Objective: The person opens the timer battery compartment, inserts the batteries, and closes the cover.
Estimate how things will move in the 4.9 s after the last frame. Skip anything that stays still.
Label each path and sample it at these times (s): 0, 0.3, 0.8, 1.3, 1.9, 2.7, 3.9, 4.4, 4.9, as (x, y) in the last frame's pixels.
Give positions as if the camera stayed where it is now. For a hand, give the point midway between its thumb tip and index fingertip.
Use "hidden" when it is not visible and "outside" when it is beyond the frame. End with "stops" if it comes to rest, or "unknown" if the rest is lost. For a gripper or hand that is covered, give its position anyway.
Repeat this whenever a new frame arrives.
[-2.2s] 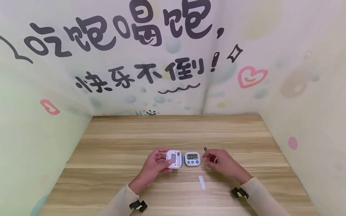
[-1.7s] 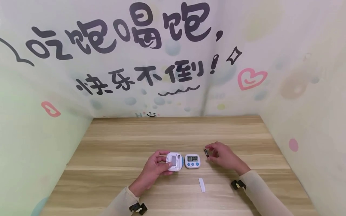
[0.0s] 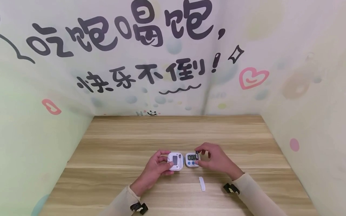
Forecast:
small black battery: (197, 155) (191, 156) (184, 162) (183, 162) (184, 161) (185, 163) (181, 163) stops
right hand: (194, 157) (188, 157) (181, 162) (180, 164) (181, 161) (183, 164) (197, 175) (198, 181) (199, 183)

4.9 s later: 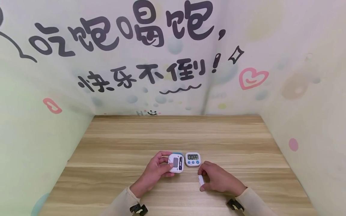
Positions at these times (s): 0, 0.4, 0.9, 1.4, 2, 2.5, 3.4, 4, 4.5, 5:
white battery cover: (201, 181) (201, 181) (198, 171) (188, 164) (187, 162) (186, 163) (185, 164) (185, 158) (183, 160) hidden
right hand: (199, 182) (198, 182) (195, 169) (186, 162) (186, 161) (185, 162) (184, 162) (183, 157) stops

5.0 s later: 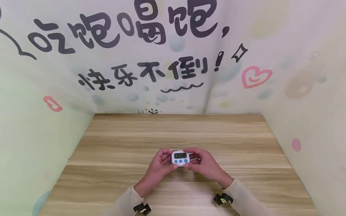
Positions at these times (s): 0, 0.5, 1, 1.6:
white digital timer: (181, 158) (173, 159) (161, 157) (158, 158)
left hand: (174, 159) (169, 160) (159, 157) (155, 159)
right hand: (183, 158) (175, 159) (163, 157) (160, 158)

